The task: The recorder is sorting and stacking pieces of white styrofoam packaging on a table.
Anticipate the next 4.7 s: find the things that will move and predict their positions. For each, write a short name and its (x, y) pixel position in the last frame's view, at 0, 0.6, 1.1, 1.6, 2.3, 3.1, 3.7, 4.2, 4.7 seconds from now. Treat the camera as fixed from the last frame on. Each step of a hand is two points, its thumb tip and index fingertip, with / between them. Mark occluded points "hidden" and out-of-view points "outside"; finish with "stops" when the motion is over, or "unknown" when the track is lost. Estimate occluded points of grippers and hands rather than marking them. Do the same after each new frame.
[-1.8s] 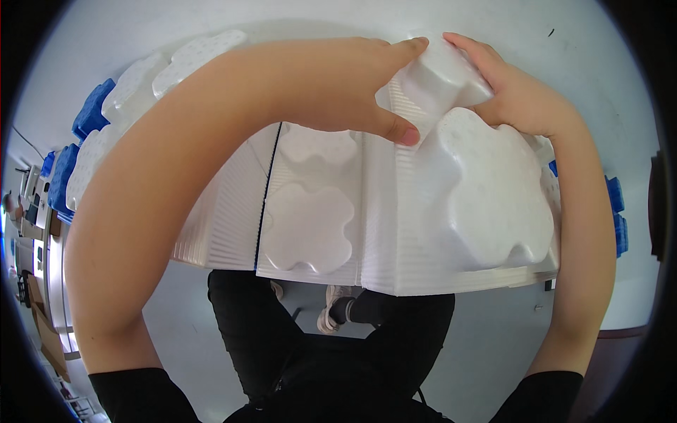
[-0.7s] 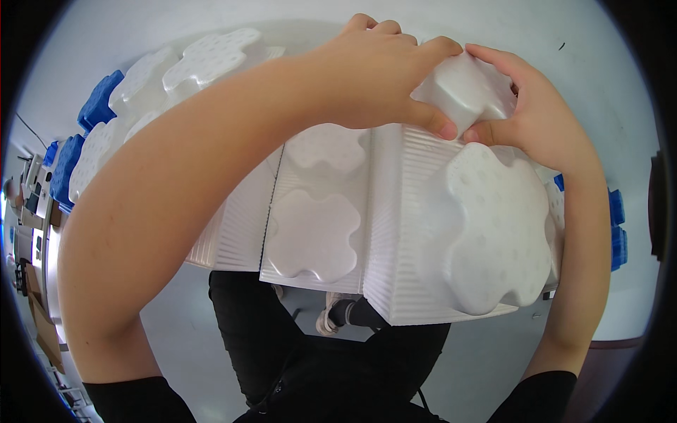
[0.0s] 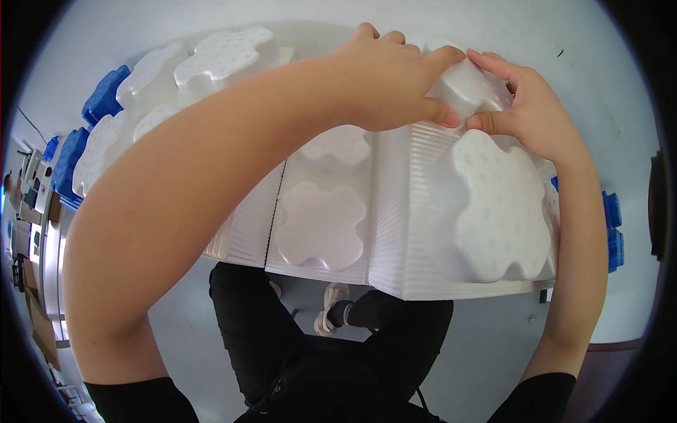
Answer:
white styrofoam block with two studs: (478, 180) (477, 177) (483, 171) (481, 174) (370, 143) (322, 143) (317, 149) (325, 151) (320, 148)
left hand: (449, 124)/(448, 62) (455, 124)/(456, 59) (455, 114)/(446, 62) (456, 112)/(452, 60) (419, 94)/(422, 5) (337, 118)/(390, 23) (300, 90)/(387, 25) (303, 89)/(387, 29) (314, 92)/(383, 31)
right hand: (473, 121)/(472, 55) (469, 121)/(470, 55) (467, 109)/(474, 56) (471, 114)/(480, 56) (448, 57)/(435, 37) (412, 112)/(414, 96) (428, 131)/(431, 121) (430, 136)/(430, 126) (418, 140)/(423, 124)

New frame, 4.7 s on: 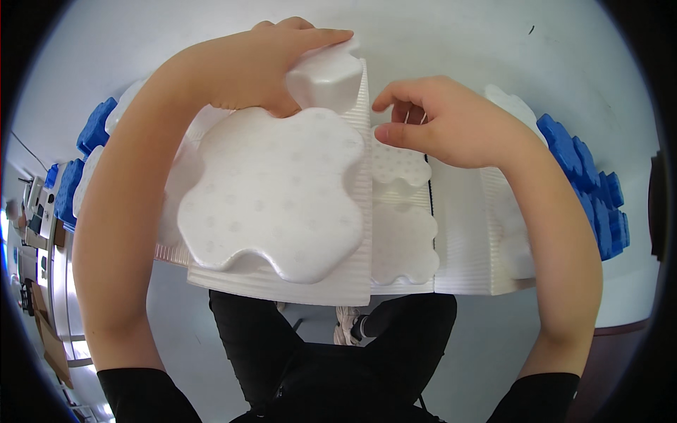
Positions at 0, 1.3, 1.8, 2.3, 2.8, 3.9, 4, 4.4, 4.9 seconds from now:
white styrofoam block with two studs: (288, 161) (281, 156) (285, 174) (291, 152) (437, 169) (452, 175) (452, 171) (447, 163) (420, 160)
left hand: (276, 108)/(338, 38) (289, 110)/(325, 42) (267, 119)/(312, 41) (333, 29)/outside (428, 102)/(394, 28) (387, 146)/(393, 51) (383, 143)/(389, 52) (370, 80)/(375, 28) outside
right hand: (379, 141)/(389, 124) (324, 276)/(297, 102) (329, 300)/(294, 144) (315, 331)/(323, 95) (468, 36)/(450, 34) (445, 115)/(428, 44) (449, 118)/(429, 47) (451, 116)/(424, 42) (423, 114)/(412, 48)

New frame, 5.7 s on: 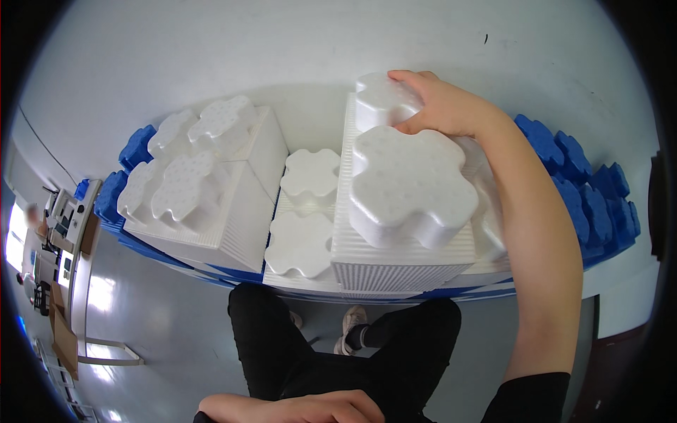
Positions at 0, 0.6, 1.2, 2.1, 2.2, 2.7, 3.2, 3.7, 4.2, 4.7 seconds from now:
white styrofoam block with two studs: (402, 174) (403, 174) (399, 170) (401, 184) (400, 178) (394, 181) (326, 177) (310, 181) (275, 168) (283, 173)
left hand: outside outside (334, 91)/(336, 72) (370, 254)/(423, 190) (378, 249)/(436, 177) (363, 257)/(413, 192) (308, 21)/(349, 53) (324, 138)/(333, 76) (289, 145)/(308, 72) (326, 151)/(311, 76)
right hand: (401, 133)/(394, 79) (401, 132)/(393, 78) (396, 134)/(394, 79) (429, 141)/(394, 76) (417, 136)/(400, 79) (411, 136)/(395, 78) (352, 108)/(367, 62) (342, 135)/(348, 78) (368, 131)/(376, 116) (369, 137)/(383, 132)

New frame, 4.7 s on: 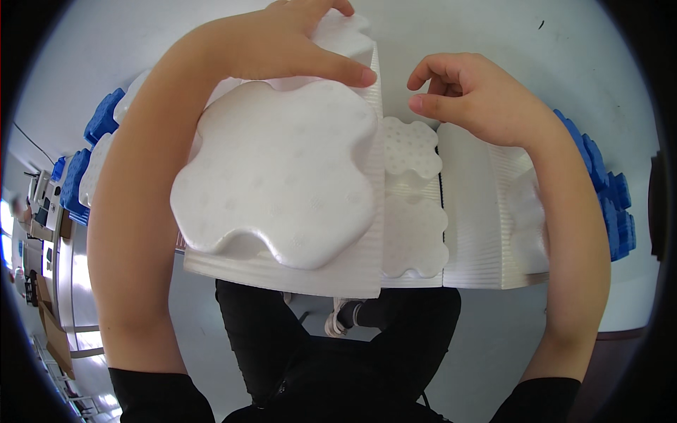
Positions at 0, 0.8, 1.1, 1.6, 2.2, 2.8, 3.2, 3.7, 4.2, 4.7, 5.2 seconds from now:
white styrofoam block with two studs: (290, 142) (290, 159) (290, 159) (291, 158) (285, 159) (291, 159) (294, 162) (386, 175) (446, 172) (449, 166) (456, 163)
left hand: (358, 116)/(334, 17) (343, 96)/(345, 20) (330, 103)/(346, 15) (321, 108)/(348, 16) (276, 99)/(329, 19) (290, 79)/(341, 10) (292, 82)/(344, 20) (370, 71)/(379, 15) (461, 84)/(404, 34) (398, 129)/(399, 29) (401, 131)/(401, 38)
right hand: (410, 103)/(421, 98) (408, 106)/(418, 102) (409, 107)/(421, 103) (413, 111)/(422, 105) (321, 269)/(271, 144) (325, 268)/(294, 134) (326, 277)/(292, 160) (450, 168)/(385, 64) (458, 94)/(444, 14) (460, 95)/(435, 32) (467, 108)/(442, 33)

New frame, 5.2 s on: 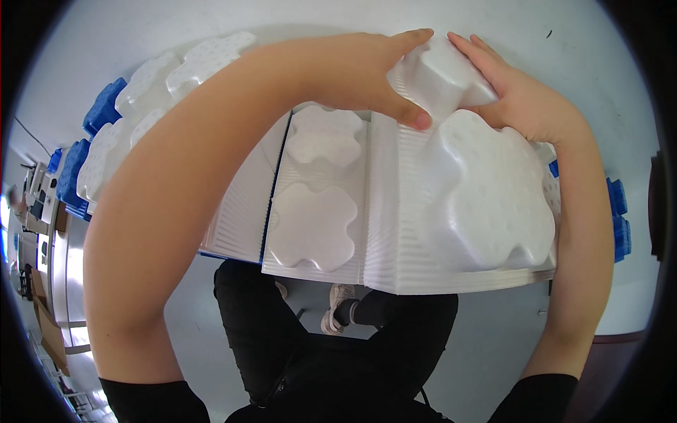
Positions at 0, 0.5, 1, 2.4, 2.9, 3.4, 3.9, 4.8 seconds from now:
white styrofoam block with two studs: (465, 165) (461, 164) (460, 165) (464, 169) (509, 166) (362, 135) (320, 150) (312, 144)
left hand: (417, 132)/(418, 40) (413, 112)/(414, 42) (408, 104)/(418, 39) (413, 193)/(469, 126) (525, 150)/(537, 61) (453, 14)/outside (444, 98)/(381, 8) (383, 67)/(366, 14)
right hand: (478, 113)/(457, 39) (470, 110)/(449, 41) (468, 108)/(455, 45) (469, 112)/(456, 46) (507, 74)/(502, 21) (393, 58)/(430, 24) (403, 88)/(400, 24) (380, 113)/(387, 43)

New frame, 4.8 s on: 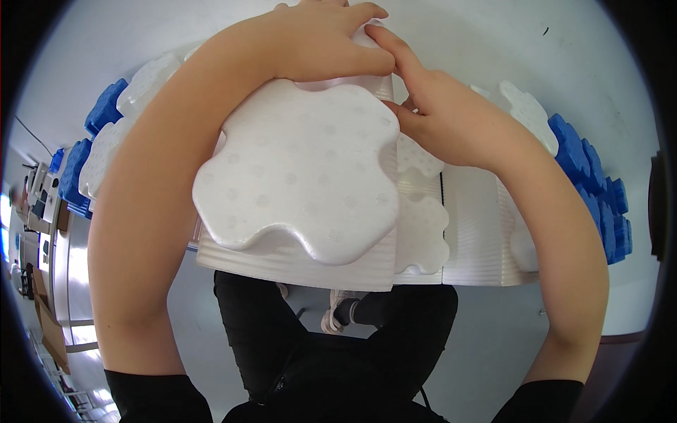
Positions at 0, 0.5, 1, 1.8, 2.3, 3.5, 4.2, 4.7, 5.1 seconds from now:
white styrofoam block with two studs: (307, 142) (293, 142) (294, 148) (330, 110) (454, 134) (459, 162) (463, 159) (461, 166) (460, 166)
left hand: (373, 66)/(359, 15) (345, 84)/(356, 16) (308, 90)/(353, 12) (325, 5)/outside (422, 35)/outside (390, 137)/(416, 43) (406, 135)/(420, 45) (440, 115)/(425, 42) (442, 116)/(426, 43)
right hand: (371, 111)/(379, 43) (363, 132)/(377, 43) (389, 218)/(330, 96) (370, 202)/(368, 14) (483, 9)/(486, 24) (481, 105)/(456, 42) (472, 112)/(456, 47) (456, 105)/(463, 46) (457, 102)/(465, 40)

